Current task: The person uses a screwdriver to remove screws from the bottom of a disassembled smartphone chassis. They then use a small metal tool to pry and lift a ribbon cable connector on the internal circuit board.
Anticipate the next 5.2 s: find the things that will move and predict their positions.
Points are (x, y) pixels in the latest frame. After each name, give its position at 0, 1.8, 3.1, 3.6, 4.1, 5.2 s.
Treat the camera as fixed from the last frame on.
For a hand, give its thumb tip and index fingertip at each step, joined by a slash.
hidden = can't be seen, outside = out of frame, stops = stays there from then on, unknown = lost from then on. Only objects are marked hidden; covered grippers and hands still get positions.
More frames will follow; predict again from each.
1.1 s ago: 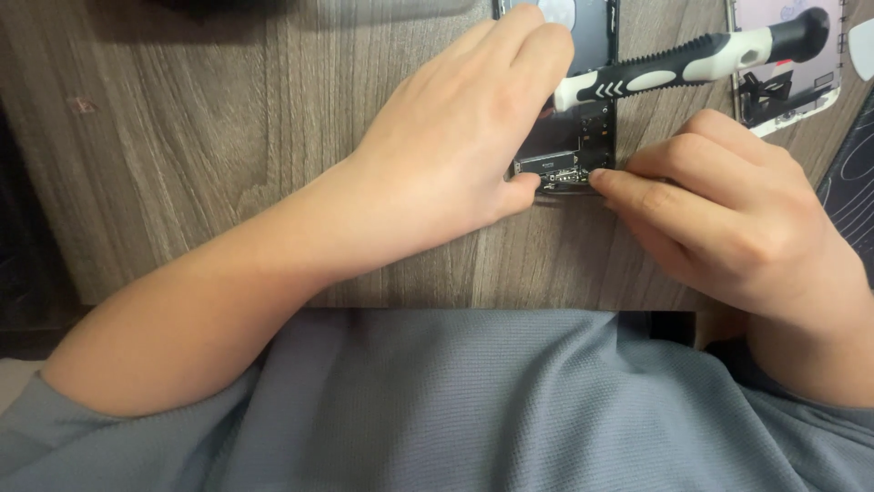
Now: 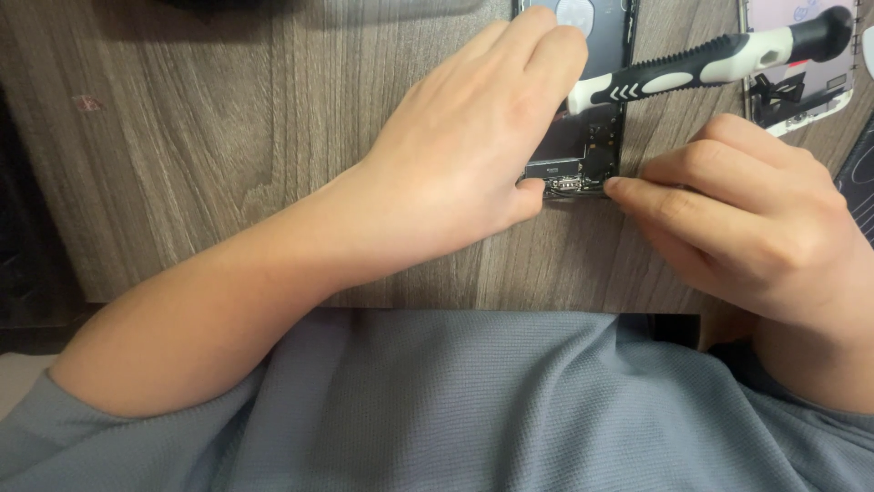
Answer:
black and white screwdriver: (690, 68) (754, 44) outside outside (801, 78) (796, 92)
left hand: (528, 185)/(551, 98) (523, 187)/(559, 97) (545, 184)/(563, 107) (533, 62)/(564, 48) (609, 109)/(639, 82) (635, 131)/(628, 130)
right hand: (628, 184)/(614, 180) (837, 20)/outside outside unknown

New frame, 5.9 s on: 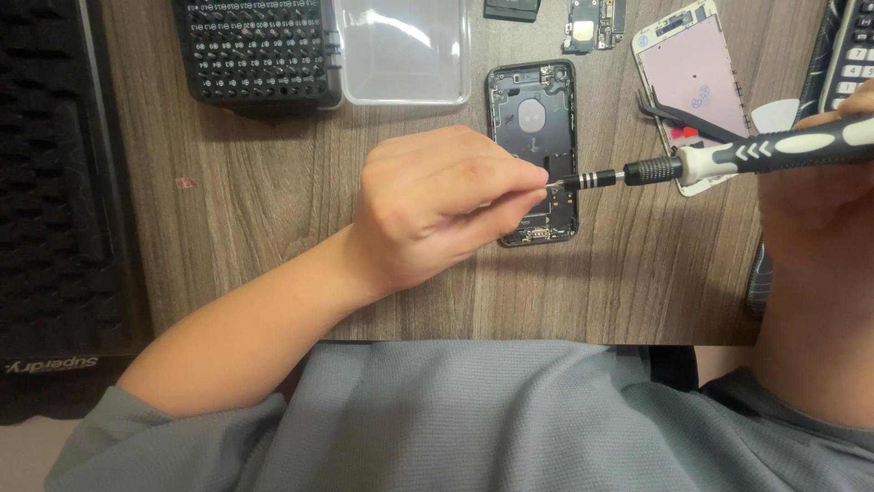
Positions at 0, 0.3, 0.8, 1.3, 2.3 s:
left hand: (540, 190)/(542, 182) (538, 190)/(541, 182) (540, 186)/(538, 182) (534, 181)/(536, 177) (531, 171)/(528, 156)
right hand: outside outside (851, 141)/(863, 136) (847, 139)/(837, 134) (872, 141)/(872, 152)

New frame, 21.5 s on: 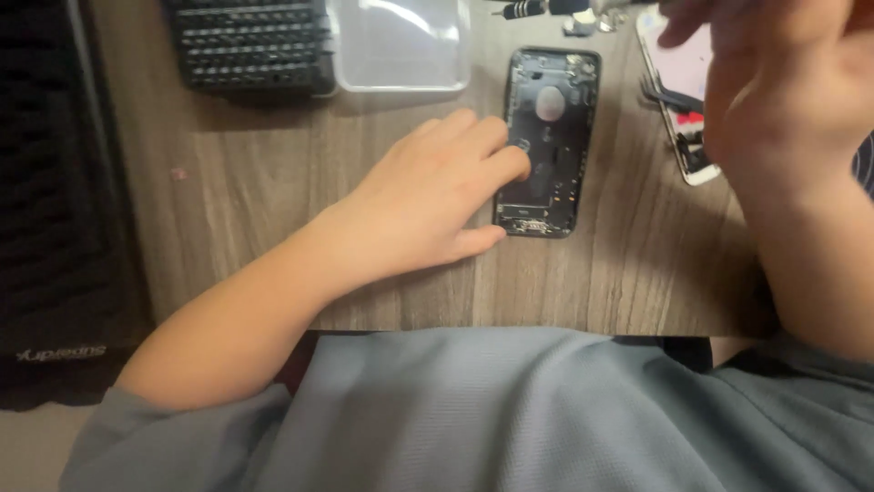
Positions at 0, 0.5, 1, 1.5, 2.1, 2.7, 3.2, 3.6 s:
black and white screwdriver: (621, 4) (605, 53) (626, 54) (729, 122) (731, 145) (726, 153) (729, 157) (719, 162)
left hand: (497, 235)/(504, 180) (499, 232)/(511, 172) (508, 216)/(507, 170) (505, 140)/(529, 102) (524, 153)/(553, 162) (537, 176)/(544, 184) (535, 183)/(542, 188) (534, 188)/(543, 191)
right hand: outside (667, 61)/(668, 23) (703, 65)/(693, 21) (862, 77)/(822, 34) outside/(832, 83) outside/(826, 107) outside/(826, 114) outside/(822, 120)

